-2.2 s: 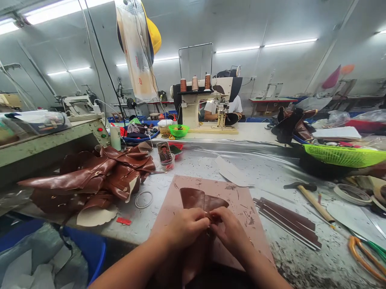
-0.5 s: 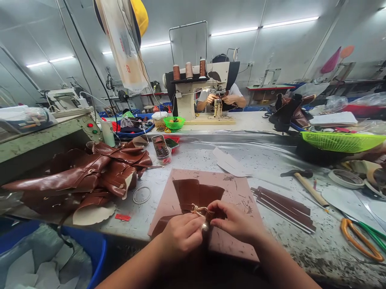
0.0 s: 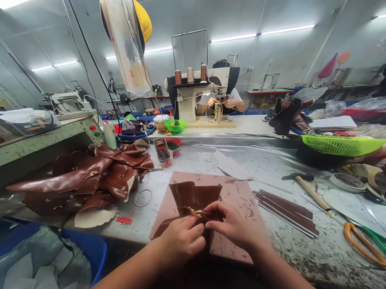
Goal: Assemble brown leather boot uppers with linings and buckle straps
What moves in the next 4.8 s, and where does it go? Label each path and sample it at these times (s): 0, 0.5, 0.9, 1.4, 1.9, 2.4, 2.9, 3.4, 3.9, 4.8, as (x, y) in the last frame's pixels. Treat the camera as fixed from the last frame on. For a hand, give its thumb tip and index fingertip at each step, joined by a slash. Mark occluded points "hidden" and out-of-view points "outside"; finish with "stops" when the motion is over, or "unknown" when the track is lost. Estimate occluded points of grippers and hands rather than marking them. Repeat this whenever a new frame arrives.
brown leather boot upper with gold buckle: (193, 210) (195, 209) (196, 211) (194, 225) (194, 225) (194, 226) (197, 212) (192, 206) (192, 199) (201, 207)
left hand: (202, 236)/(196, 244) (197, 241)/(196, 245) (200, 228)/(196, 225) (201, 218)/(199, 217) (202, 222)/(198, 214) (204, 224)/(201, 213) (175, 258)/(182, 217) (189, 244)/(187, 215) (164, 219)/(174, 206) (173, 228)/(182, 219)
right hand: (209, 222)/(205, 213) (209, 222)/(210, 218) (208, 226)/(209, 224) (206, 218)/(211, 222) (210, 214)/(209, 212) (207, 212)/(215, 219) (217, 234)/(209, 202) (207, 206)/(198, 193) (219, 195)/(214, 183) (230, 204)/(221, 196)

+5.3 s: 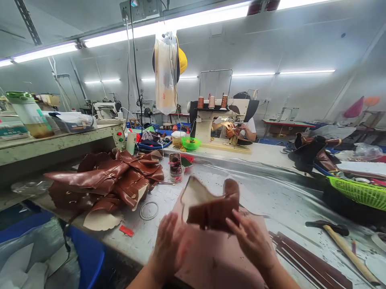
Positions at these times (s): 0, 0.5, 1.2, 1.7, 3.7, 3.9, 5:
brown leather boot upper with gold buckle: (212, 209) (219, 226) (221, 221) (217, 221) (210, 225) (211, 224) (210, 230)
brown leather strip: hidden hidden (298, 250) (295, 249) (173, 224) (182, 235) (194, 245)
left hand: (184, 233)/(186, 219) (212, 245)/(212, 239) (224, 236)/(224, 230) (218, 234)/(221, 222) (156, 233)/(156, 227) (177, 239)/(175, 232) (190, 253)/(191, 242)
right hand: (243, 228)/(226, 221) (228, 222)/(224, 221) (273, 232)/(275, 233) (287, 242)/(284, 239) (233, 286)/(224, 276) (191, 241)/(190, 236) (201, 244)/(205, 247)

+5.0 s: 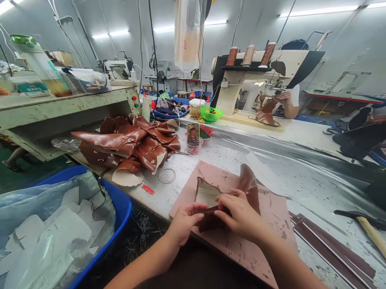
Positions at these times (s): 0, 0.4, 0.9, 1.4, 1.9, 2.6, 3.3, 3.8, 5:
brown leather boot upper with gold buckle: (228, 201) (227, 202) (231, 200) (233, 205) (238, 207) (237, 197) (174, 170) (179, 168) (179, 168)
brown leather boot upper with loose strap: (112, 141) (112, 141) (112, 141) (112, 141) (112, 141) (112, 141) (106, 147) (127, 123) hidden
brown leather strip: (210, 210) (215, 213) (226, 211) (239, 207) (246, 208) (232, 209) hidden hidden hidden
left hand: (207, 216)/(207, 207) (210, 223)/(208, 224) (223, 224)/(219, 224) (241, 221)/(228, 216) (251, 219)/(243, 216) (227, 221)/(225, 220) (120, 153)/(125, 147) (89, 116)/(93, 97) unknown
right hand: (217, 211)/(222, 214) (224, 212)/(229, 216) (236, 211)/(238, 217) (253, 206)/(252, 198) (252, 209)/(247, 196) (244, 204)/(238, 204) (188, 164)/(192, 156) (210, 188)/(207, 177) (308, 198)/(307, 196)

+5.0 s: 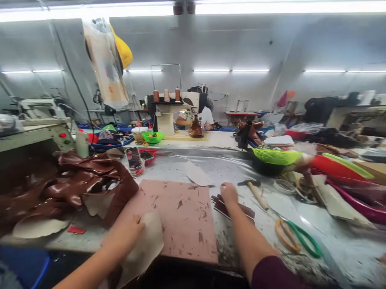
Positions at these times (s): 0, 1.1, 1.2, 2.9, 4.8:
brown leather boot upper with loose strap: hidden (135, 269) (136, 270) (133, 238) (149, 202)
right hand: (214, 187)/(216, 186) (159, 236)/(158, 229) (160, 237)/(159, 229) (145, 211)/(144, 220) (180, 206)/(177, 209)

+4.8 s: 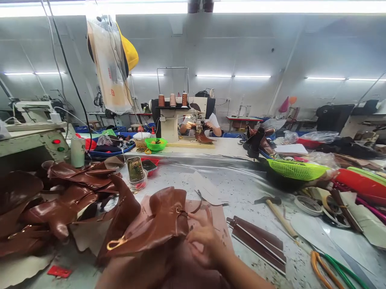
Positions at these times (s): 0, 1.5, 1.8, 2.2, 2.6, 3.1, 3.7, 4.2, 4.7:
white lining sheet: (206, 189) hidden (253, 193) stops
white lining sheet: hidden hidden (214, 201) (229, 174) (259, 161) (234, 195) stops
white lining sheet: hidden hidden hidden (214, 187) (202, 194) (204, 179) (210, 179) (191, 180) (205, 187)
white lining sheet: hidden hidden hidden hidden hidden hidden (226, 192) (210, 195) hidden

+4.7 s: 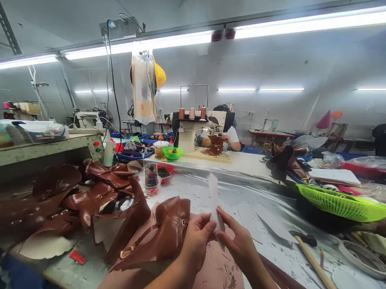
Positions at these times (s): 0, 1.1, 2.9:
white lining sheet: (215, 205) (194, 197) (215, 216)
left hand: (218, 222)/(218, 220) (179, 204)/(181, 202) (203, 213)/(201, 208)
right hand: (216, 229)/(215, 210) (206, 218)/(205, 213) (321, 224)/(320, 229)

